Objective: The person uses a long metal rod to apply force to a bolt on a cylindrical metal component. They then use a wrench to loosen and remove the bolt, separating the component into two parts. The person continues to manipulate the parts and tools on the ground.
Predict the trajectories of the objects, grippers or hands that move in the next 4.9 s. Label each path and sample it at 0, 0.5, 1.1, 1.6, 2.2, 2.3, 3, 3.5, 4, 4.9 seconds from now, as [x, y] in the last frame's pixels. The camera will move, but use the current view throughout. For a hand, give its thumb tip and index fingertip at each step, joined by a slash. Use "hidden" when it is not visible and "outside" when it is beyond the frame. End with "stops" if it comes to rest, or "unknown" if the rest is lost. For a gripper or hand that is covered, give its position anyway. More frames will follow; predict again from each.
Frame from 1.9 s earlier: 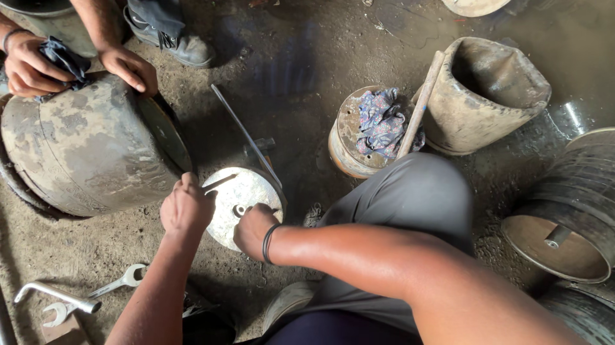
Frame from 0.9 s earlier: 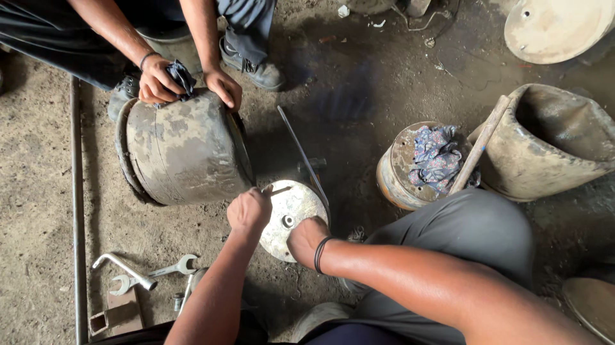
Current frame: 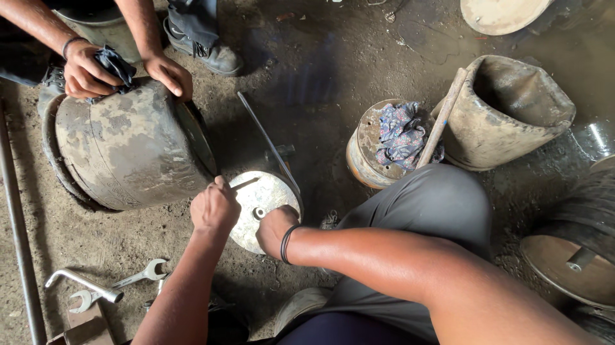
short thin dark metal rod: [244, 184] [244, 186] [241, 191] [242, 193] [240, 193] [240, 193] [243, 191] [243, 191] [242, 193] [243, 197]
left hand: [224, 187]/[221, 195] [230, 185]/[224, 194] [221, 197]/[219, 193] [236, 199]/[221, 195] [230, 199]/[219, 196] [232, 195]/[219, 202] [222, 194]/[226, 210] [224, 201]/[220, 201] [225, 199]/[222, 197] [227, 197]/[223, 214]
right hand: [277, 244]/[278, 236] [278, 244]/[279, 240] [275, 247]/[278, 241] [277, 247]/[277, 239] [279, 246]/[280, 243] [279, 247]/[282, 245] [278, 243]/[281, 242] [278, 243]/[281, 242] [275, 249]/[280, 246] [278, 253]/[283, 251]

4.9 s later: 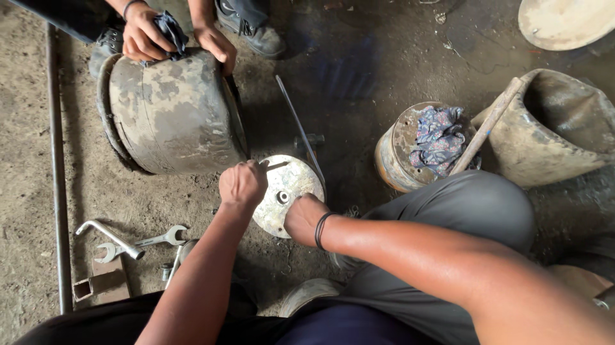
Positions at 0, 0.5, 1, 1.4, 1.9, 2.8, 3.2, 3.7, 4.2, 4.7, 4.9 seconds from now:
left hand: [262, 162]/[254, 177] [260, 171]/[253, 183] [253, 173]/[252, 175] [270, 173]/[251, 179] [266, 170]/[252, 182] [263, 177]/[254, 191] [266, 181]/[253, 179] [266, 178]/[253, 176] [259, 179]/[251, 176] [267, 180]/[251, 174] [261, 176]/[253, 180]

